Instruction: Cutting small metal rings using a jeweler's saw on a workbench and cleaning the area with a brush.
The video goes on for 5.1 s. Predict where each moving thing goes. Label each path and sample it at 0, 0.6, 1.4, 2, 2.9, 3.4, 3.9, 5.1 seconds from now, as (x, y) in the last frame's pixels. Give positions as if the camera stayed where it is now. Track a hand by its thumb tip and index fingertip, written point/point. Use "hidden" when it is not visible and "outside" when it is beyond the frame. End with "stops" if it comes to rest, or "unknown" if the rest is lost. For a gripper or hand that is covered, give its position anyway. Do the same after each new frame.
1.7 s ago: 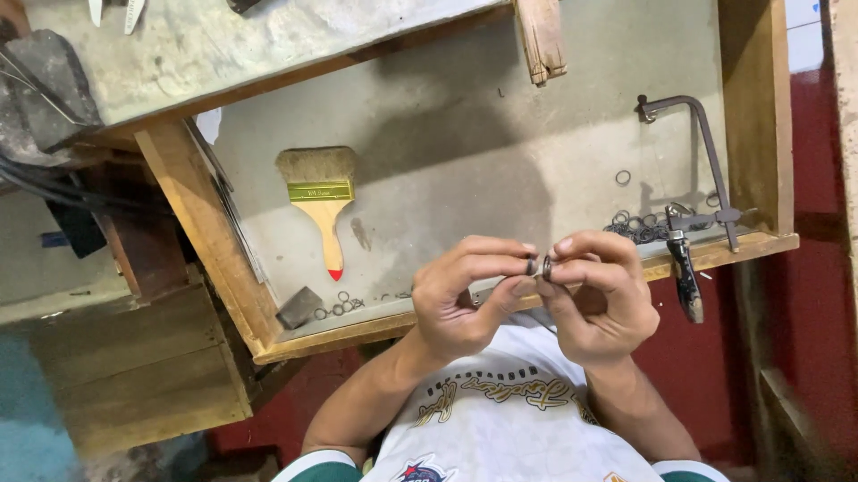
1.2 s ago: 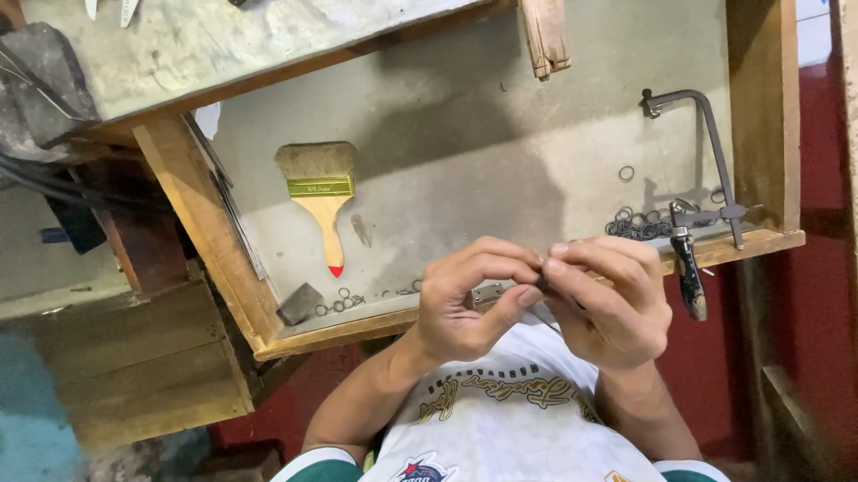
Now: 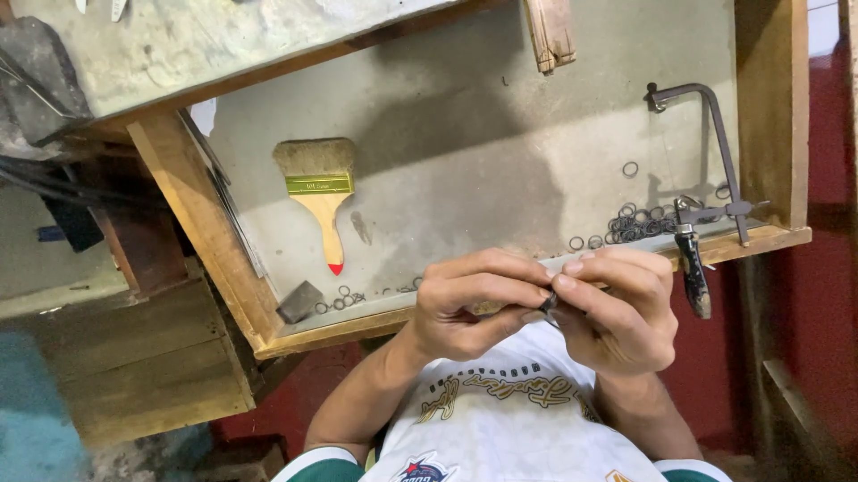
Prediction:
small dark wire coil: (548, 303) (552, 307) (550, 324) (544, 314) (507, 320) (503, 325) (517, 278) (528, 276)
long thin metal file: hidden hidden hidden hidden hidden (659, 26) (715, 348) (698, 357)
left hand: (544, 309)/(543, 303) (547, 312)/(546, 306) (541, 325)/(548, 329) (537, 316)/(541, 317) (494, 320)/(499, 322) (491, 325)/(494, 325) (508, 293)/(507, 282) (524, 292)/(522, 280)
right hand: (543, 291)/(553, 282) (550, 294)/(557, 290) (564, 292)/(556, 306) (551, 295)/(571, 301) unknown

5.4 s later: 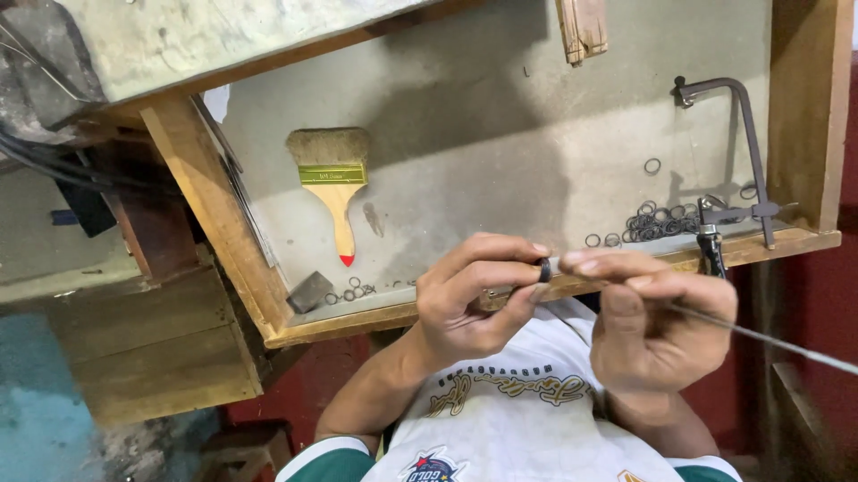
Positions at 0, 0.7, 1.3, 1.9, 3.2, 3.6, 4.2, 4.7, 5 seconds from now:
small dark wire coil: (544, 270) (530, 279) (555, 312) (554, 318) (537, 277) (540, 262) (563, 284) stops
long thin metal file: (744, 331) hidden hidden hidden hidden hidden (713, 395) stops
left hand: (539, 285)/(536, 274) (525, 288)/(527, 277) (545, 318)/(549, 311) (543, 321)/(550, 315) (528, 285)/(527, 278) (530, 275)/(532, 267) (552, 298)/(554, 286) stops

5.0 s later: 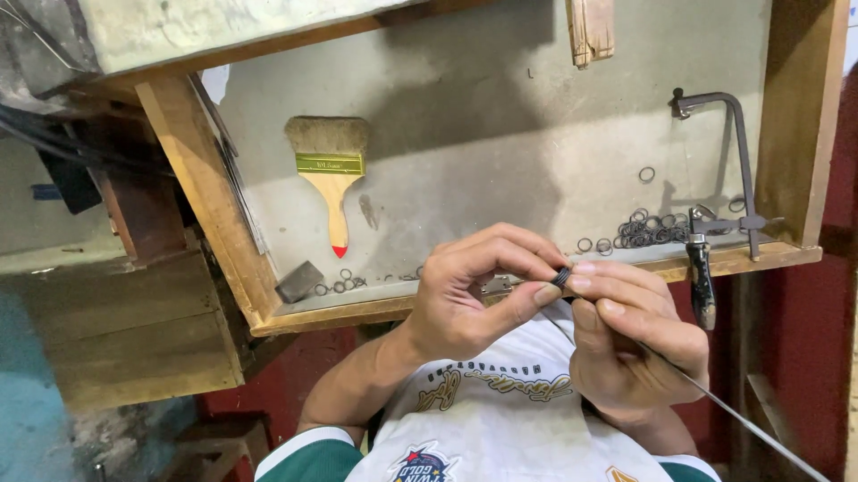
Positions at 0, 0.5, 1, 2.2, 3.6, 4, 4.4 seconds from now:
small dark wire coil: (562, 277) (559, 277) (556, 269) (556, 277) (545, 266) (535, 273) (545, 272)
long thin metal file: (700, 387) (697, 387) (707, 377) (678, 379) (768, 80) hidden hidden
left hand: (552, 288)/(553, 280) (551, 288)/(549, 280) (543, 281)/(548, 273) (543, 288)/(547, 277) (532, 280)/(537, 273) (526, 285)/(530, 274) (539, 285)/(539, 268)
right hand: (589, 307)/(620, 313) (584, 305)/(615, 311) (588, 300)/(622, 309) (579, 304)/(607, 312) (693, 93)/(692, 94) unknown

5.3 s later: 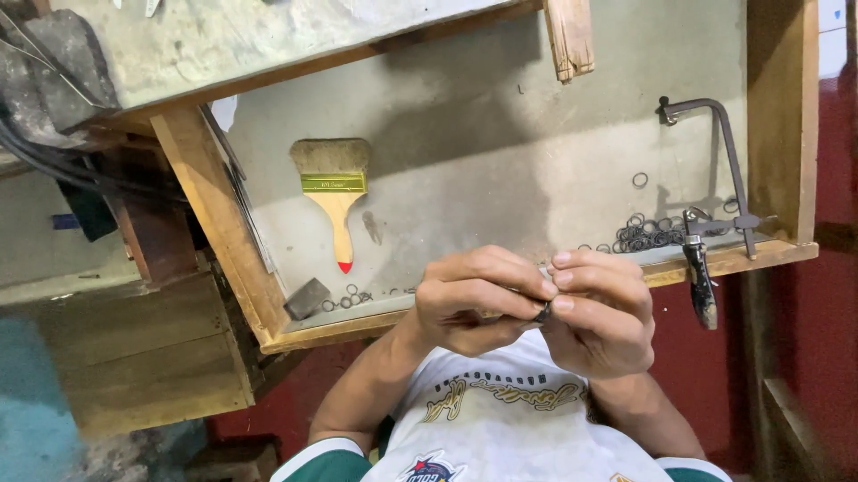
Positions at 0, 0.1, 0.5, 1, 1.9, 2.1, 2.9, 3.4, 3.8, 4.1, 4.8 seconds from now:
small dark wire coil: (543, 312) (544, 314) (545, 318) (544, 307) (539, 269) (541, 266) (595, 213) (581, 179) (560, 132) (561, 113) (568, 105)
left hand: (542, 317)/(539, 316) (543, 319)/(540, 319) (539, 319)/(539, 322) (539, 313)/(540, 313) (532, 280)/(532, 267) (533, 279)/(533, 265) (471, 52)/(472, 52) (568, 174)/(577, 158) (553, 126)/(559, 126) (550, 103)/(558, 106) (556, 89)/(557, 98)
right hand: (540, 282)/(554, 302) (542, 285)/(555, 306) (539, 287)/(554, 307) (535, 279)/(552, 297) (523, 264)/(551, 254) (523, 266)/(553, 252) (585, 222)/(614, 205) (564, 188)/(599, 171) (567, 141)/(575, 127) (570, 109)/(580, 101) (571, 111)/(584, 110)

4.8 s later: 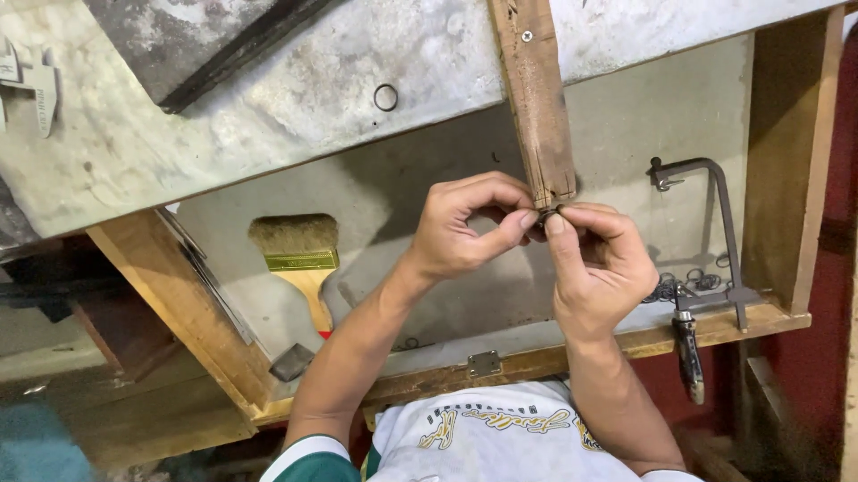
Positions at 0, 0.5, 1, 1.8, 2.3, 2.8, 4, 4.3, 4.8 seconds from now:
jeweler's saw with black handle: (705, 278) (705, 278) (705, 278) (705, 278) (705, 278) (705, 278) (730, 268) (709, 258) (555, 248)
left hand: (534, 212)/(535, 217) (532, 211)/(529, 220) (533, 214)/(532, 222) (530, 208)/(534, 217) (527, 206)/(533, 215) (534, 210)/(534, 214) (528, 208)/(528, 199) stops
right hand: (553, 213)/(567, 212) (551, 216)/(567, 215) (552, 216)/(566, 215) (555, 213)/(567, 211) (554, 214)/(566, 212) (554, 212)/(565, 209) (681, 325)/(706, 317) (635, 341)/(662, 284) (557, 316)/(568, 280)

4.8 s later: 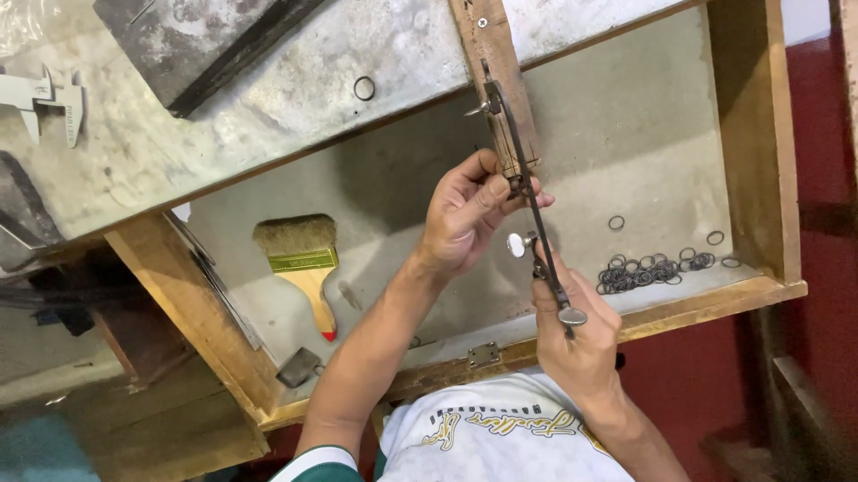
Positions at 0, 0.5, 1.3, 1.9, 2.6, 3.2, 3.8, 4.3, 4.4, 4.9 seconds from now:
jeweler's saw with black handle: (532, 221) (535, 220) (536, 221) (533, 220) (525, 184) (526, 185) (531, 209) (528, 184) (535, 225) (534, 202)
right hand: (540, 287)/(545, 249) (542, 289)/(549, 249) (541, 295)/(549, 252) (539, 292)/(549, 251) (534, 257)/(530, 216) (534, 265)/(533, 228) (533, 273)/(531, 236) (533, 264)/(528, 226) (537, 285)/(535, 249) (541, 275)/(535, 238)

